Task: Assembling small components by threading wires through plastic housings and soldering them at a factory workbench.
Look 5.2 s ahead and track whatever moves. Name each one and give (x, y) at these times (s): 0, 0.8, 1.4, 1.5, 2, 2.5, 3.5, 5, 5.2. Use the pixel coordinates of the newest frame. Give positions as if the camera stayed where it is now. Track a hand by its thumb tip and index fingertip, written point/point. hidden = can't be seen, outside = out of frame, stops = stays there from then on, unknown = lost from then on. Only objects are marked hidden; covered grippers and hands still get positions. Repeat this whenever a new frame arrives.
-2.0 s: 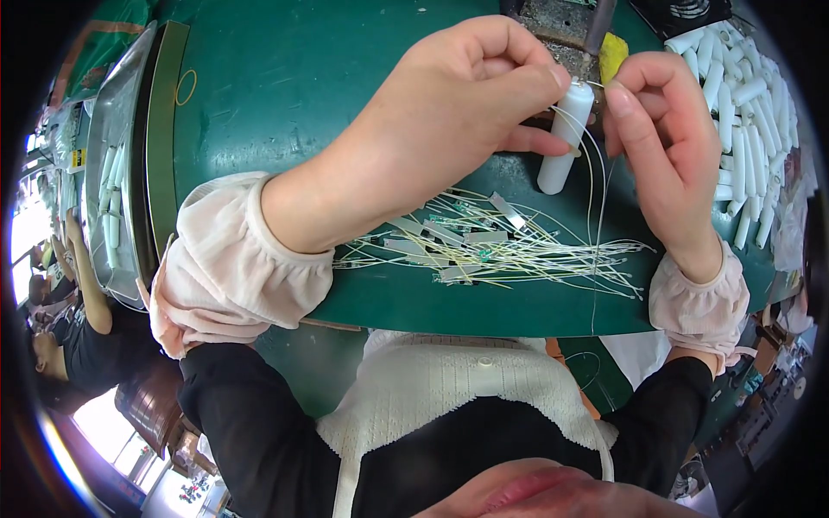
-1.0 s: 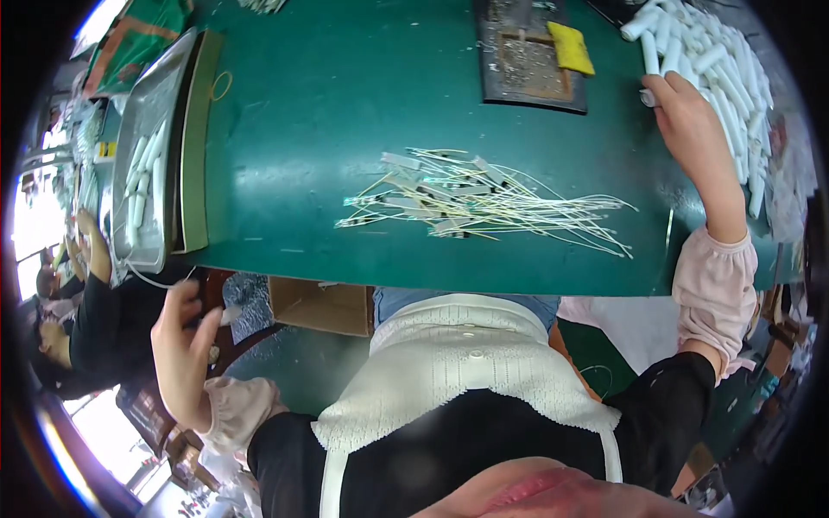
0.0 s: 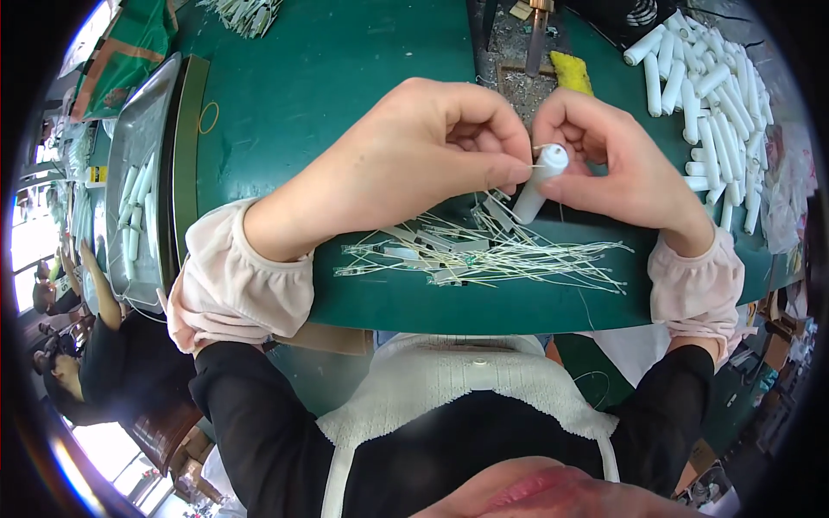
white plastic tube: (539, 184) (538, 196) (528, 157) (532, 151) (538, 146) (535, 149) (542, 145) (548, 159) (547, 172)
small circuit board with wires: (499, 202) (503, 195) (477, 153) (481, 149) (484, 141) (486, 138) (493, 133) (515, 160) (517, 163)
thin solder wire: (574, 265) (569, 232) (581, 214) (577, 212) (575, 207) (575, 212) (576, 207) (586, 212) (589, 220)
left hand: (521, 177)/(518, 167) (536, 173)/(536, 173) (521, 115)/(522, 123) (519, 105)/(521, 112) (511, 90)/(515, 97) (511, 97)/(516, 101) (515, 90)/(519, 95) (533, 110)/(536, 120) (539, 139)/(541, 140)
right hand: (552, 187)/(542, 154) (553, 189)/(546, 158) (574, 115)/(578, 118) (570, 111)/(573, 114) (573, 103)/(571, 103) (569, 107)/(567, 104) (555, 122)/(570, 109) (563, 132)/(569, 102) (565, 165)/(559, 124)

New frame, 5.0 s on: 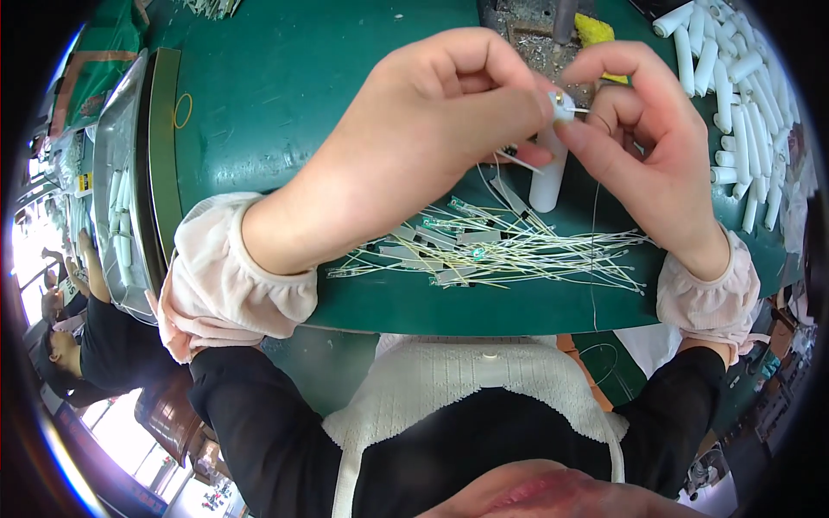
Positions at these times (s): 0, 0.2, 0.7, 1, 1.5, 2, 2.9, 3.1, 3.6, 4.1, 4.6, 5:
white plastic tube: (551, 153) (549, 167) (550, 168) (553, 172) (556, 180) (553, 176) (546, 138) (545, 136) (540, 142) (532, 136) (537, 134) (540, 147)
small circuit board with wires: (508, 154) (510, 158) (514, 165) (517, 169) (520, 176) (504, 173) (506, 117) (502, 114) (500, 120) (491, 113) (493, 113) (500, 131)
thin solder wire: (593, 220) (596, 227) (598, 230) (600, 231) (601, 237) (596, 231) (600, 205) (601, 199) (592, 202) (580, 203) (580, 205) (583, 235)
left hand: (534, 91)/(538, 104) (540, 129)/(543, 129) (471, 169)/(515, 147) (474, 169)/(516, 154) (536, 163)/(539, 139) (551, 134)/(540, 135) (535, 69)/(538, 80) (530, 64)/(534, 76) (524, 64)/(531, 75) (509, 61)/(519, 71) (490, 51)/(505, 57) (509, 83)/(518, 95)
right hand: (573, 118)/(581, 80) (573, 157)/(568, 106) (573, 163)/(568, 106) (578, 176)/(568, 120) (586, 186)/(564, 134) (584, 169)/(563, 120) unknown

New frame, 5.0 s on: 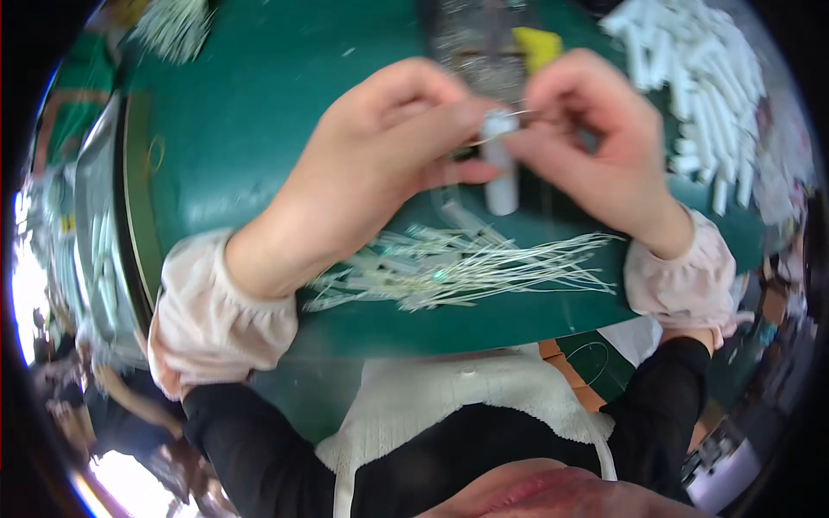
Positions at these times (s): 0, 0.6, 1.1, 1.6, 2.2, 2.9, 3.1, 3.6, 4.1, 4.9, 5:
white plastic tube: (500, 162) (422, 228) (616, 206) (311, 127) (423, 220) (208, 171) (220, 160) hidden hidden (713, 200) (707, 157)
small circuit board with wires: (462, 152) (478, 168) (511, 205) (166, 198) (323, 235) (128, 254) (134, 232) (79, 279) hidden hidden hidden
thin solder wire: (550, 238) (557, 271) (560, 294) (568, 300) (560, 302) (558, 296) (557, 300) (563, 304) (565, 323) (620, 302) (624, 292)
small circuit board with wires: (462, 216) (479, 253) (513, 335) (416, 166) (422, 167) (450, 172) (451, 167) (453, 169) hidden hidden hidden
left hand: (467, 107)/(477, 117) (372, 151)/(334, 163) (560, 18)/(495, 47) (137, 141)/(152, 140) (241, 153)/(245, 168) (57, 294)/(66, 266) (45, 304)/(36, 235) unknown
right hand: (517, 142)/(528, 109) (503, 212)/(533, 189) (529, 241)/(538, 218) (532, 230)/(540, 221) (486, 198)/(488, 170) (522, 197)/(522, 192) (516, 203)/(516, 194) (535, 186)/(532, 172) (530, 207)/(530, 185) (719, 187)/(670, 156) (718, 176)/(673, 150)

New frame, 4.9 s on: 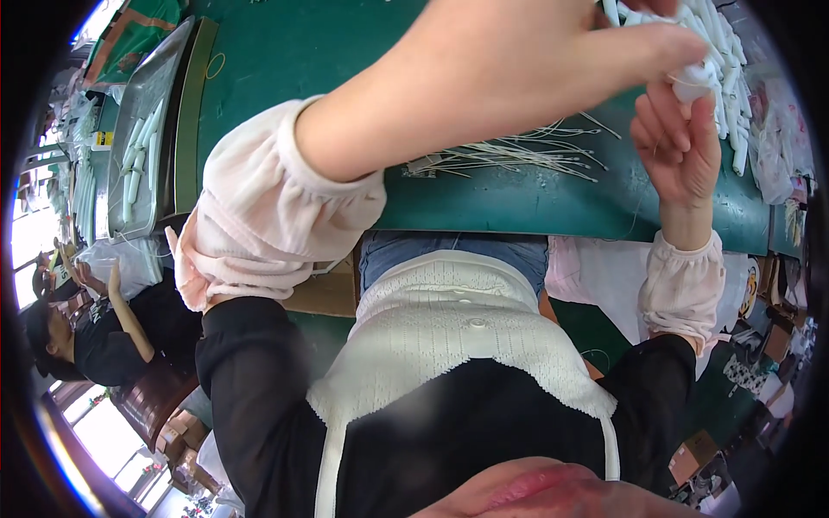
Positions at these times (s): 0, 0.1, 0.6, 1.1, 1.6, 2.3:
white plastic tube: (693, 78) (696, 76) (714, 70) (636, 92) (641, 110) (667, 125)
small circuit board with wires: hidden hidden (643, 40) (576, 104) (591, 126) (623, 127)
thin solder wire: (637, 214) (641, 212) (643, 217) (627, 190) (631, 196) (663, 205)
left hand: (602, 52)/(585, 29) (582, 68)/(563, 47) (495, 105)/(492, 95) (497, 98)/(490, 90) (493, 92)/(492, 90) (486, 85)/(486, 81)
right hand: (708, 93)/(660, 69) (710, 93)/(667, 73) (730, 92)/(689, 64) (664, 90)/(628, 69) (658, 100)/(635, 94) (682, 115)/(672, 115)

